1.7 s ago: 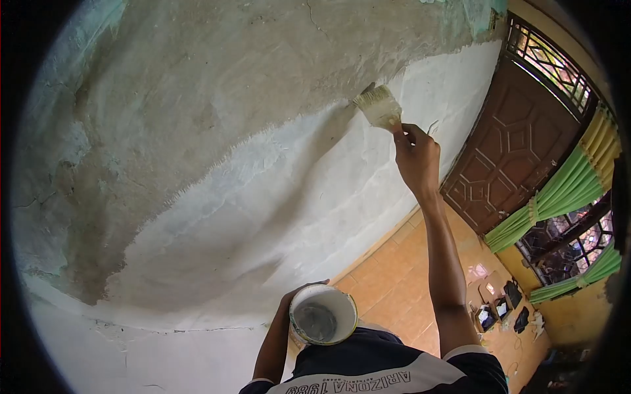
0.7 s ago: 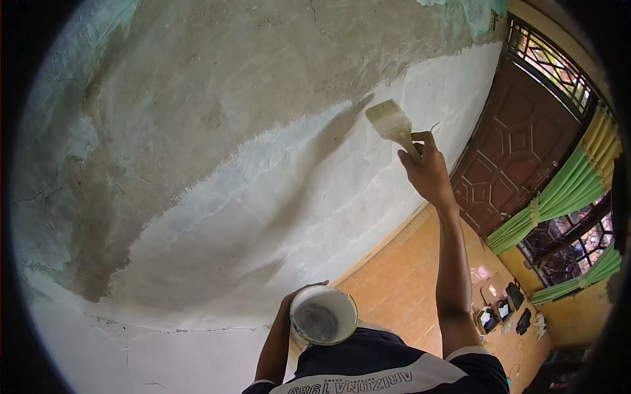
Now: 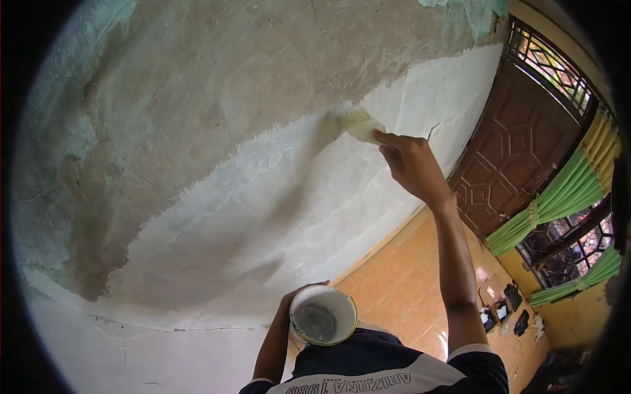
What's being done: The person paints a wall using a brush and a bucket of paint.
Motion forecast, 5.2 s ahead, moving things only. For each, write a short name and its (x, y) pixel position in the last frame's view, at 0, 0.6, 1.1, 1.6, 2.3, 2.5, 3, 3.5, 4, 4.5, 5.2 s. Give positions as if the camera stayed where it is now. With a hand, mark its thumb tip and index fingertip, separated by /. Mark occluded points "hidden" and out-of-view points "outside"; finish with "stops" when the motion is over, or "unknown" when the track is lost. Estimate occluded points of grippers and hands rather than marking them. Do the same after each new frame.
wide paint brush: (365, 127) (366, 126) (368, 115) (375, 111) (376, 110) (374, 125) (364, 120) (358, 134) (364, 125) (352, 140) (349, 125)
right hand: (385, 148)/(377, 130) (389, 143)/(380, 128) (392, 136)/(384, 120) (401, 136)/(391, 119) (400, 136)/(392, 120) (397, 145)/(387, 130) (386, 152)/(376, 134) (377, 157)/(369, 140) (386, 153)/(379, 133) (367, 166)/(359, 149) (371, 154)/(361, 137)

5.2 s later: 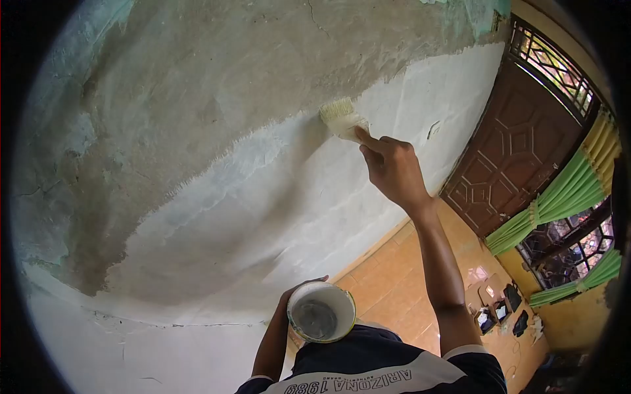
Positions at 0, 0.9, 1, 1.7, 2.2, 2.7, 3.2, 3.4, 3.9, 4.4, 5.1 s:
wide paint brush: (346, 121) (317, 124) (314, 138) (319, 169) (315, 171) (330, 346) (300, 346) (298, 363) (297, 360) (295, 358) (305, 323)
small white paint bucket: (321, 312) (329, 318) (329, 320) (326, 337) (327, 340) (325, 338) (321, 348) (318, 350) (322, 353) (311, 356) (291, 346)
left hand: (323, 280)/(326, 291) (329, 280)/(332, 296) (328, 283)/(332, 298) (316, 308)/(323, 320) (311, 303)/(320, 314) (294, 305)/(307, 314) (291, 312)/(303, 321) (293, 311)/(303, 321) (312, 300)/(321, 311) (299, 310)/(309, 321) (285, 303)/(295, 314)
right hand: (368, 150)/(357, 133) (341, 164)/(331, 135) (334, 177)/(324, 148) (340, 195)/(329, 172) (332, 199)/(321, 178) (356, 339)/(340, 340) (316, 357)/(310, 349) (317, 361)/(319, 361) (310, 359)/(316, 360) (307, 360)/(306, 359) (329, 338)/(320, 326)

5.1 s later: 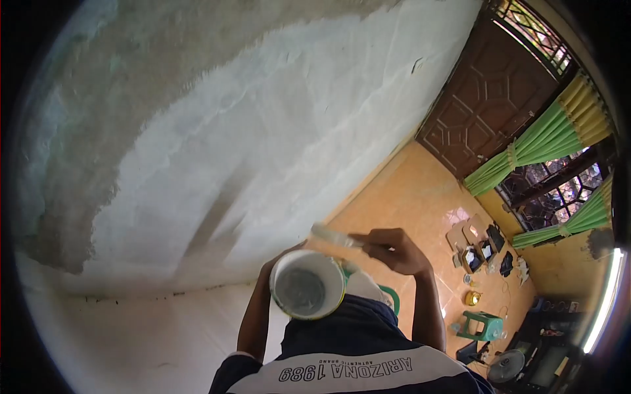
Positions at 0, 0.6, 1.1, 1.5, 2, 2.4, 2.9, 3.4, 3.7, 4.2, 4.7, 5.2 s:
wide paint brush: (336, 237) (395, 49) (383, 28) (386, 32) (389, 26) (376, 25) (409, 24) (382, 23) (383, 23) (382, 23) (380, 22) (375, 29)
small white paint bucket: (308, 285) (312, 266) (317, 260) (326, 256) (335, 262) (340, 260) (341, 250) (335, 246) (340, 238) (341, 232) (335, 233) (336, 231)
left hand: (294, 237)/(305, 248) (305, 223)/(317, 242) (307, 220)/(320, 238) (315, 216)/(325, 232) (321, 222)/(329, 236) (323, 222)/(335, 237) (333, 209)/(339, 227) (330, 207)/(332, 222) (339, 201)/(343, 219) (339, 193)/(342, 208) (331, 193)/(334, 209) (332, 192)/(336, 208)
right hand: (365, 249)/(353, 237) (414, 76)/(407, 56) (401, 47)/(391, 33) (405, 48)/(393, 38) (410, 48)/(402, 32) (389, 48)/(383, 33) (418, 48)/(421, 33) (388, 39)/(386, 49) (391, 37)/(385, 47) (385, 35)/(382, 49) (381, 38)/(378, 50) (382, 40)/(374, 55)

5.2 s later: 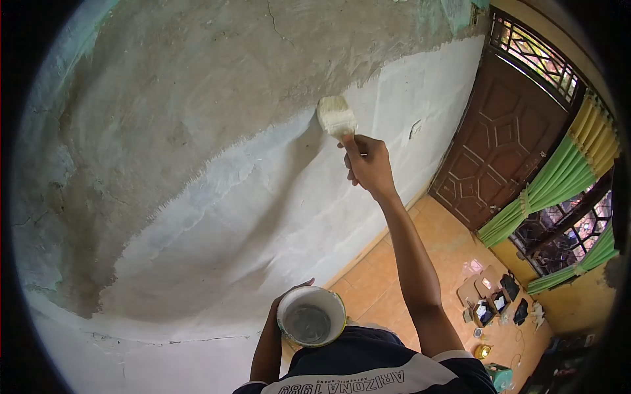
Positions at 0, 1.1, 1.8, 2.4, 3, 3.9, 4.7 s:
wide paint brush: (338, 120) (362, 119) (347, 117) (342, 114) (332, 115) (344, 110) (345, 124)
small white paint bucket: (312, 316) (312, 320) (316, 322) (314, 325) (313, 324) (310, 321) (325, 322)
left hand: (311, 280)/(313, 295) (307, 283)/(313, 300) (316, 287)/(319, 302) (312, 290)/(314, 304) (310, 288)/(312, 302) (305, 284)/(308, 300) (326, 286)/(327, 301)
right hand: (344, 135)/(340, 151) (377, 138)/(377, 117) (367, 126)/(358, 116) (367, 137)/(354, 124) (343, 139)/(340, 121) (363, 121)/(355, 113) (370, 135)/(362, 129)

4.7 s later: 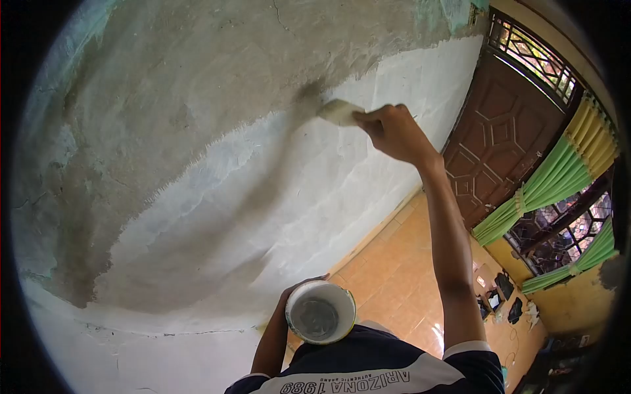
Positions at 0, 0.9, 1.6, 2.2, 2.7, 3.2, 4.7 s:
wide paint brush: (343, 113) (342, 103) (338, 104) (340, 97) (335, 122) (349, 81) (340, 106)
right hand: (368, 124)/(359, 119) (364, 114)/(353, 106) (360, 125)/(351, 113) (365, 107)/(353, 99) (357, 139)/(347, 127) (367, 112)/(356, 97) (351, 134)/(358, 106)

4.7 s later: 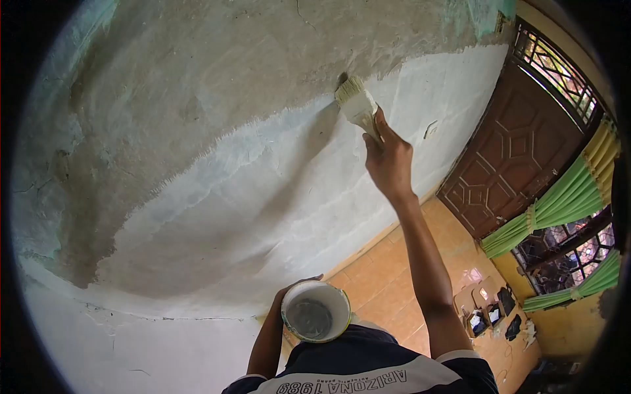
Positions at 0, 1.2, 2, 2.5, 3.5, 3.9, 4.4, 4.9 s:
wide paint brush: (359, 106) (362, 131) (368, 101) (376, 99) (374, 121) (364, 91) (369, 95) (367, 122)
left hand: (320, 276)/(321, 289) (319, 277)/(319, 291) (325, 276)/(325, 291) (318, 281)/(319, 294) (307, 280)/(309, 290) (313, 280)/(313, 294) stops
right hand: (368, 137)/(378, 108) (384, 141)/(373, 130) (378, 126)/(375, 105) (389, 127)/(384, 106) (391, 137)/(383, 124) (389, 117)/(382, 101) (392, 112)/(380, 98) (389, 131)/(379, 120)

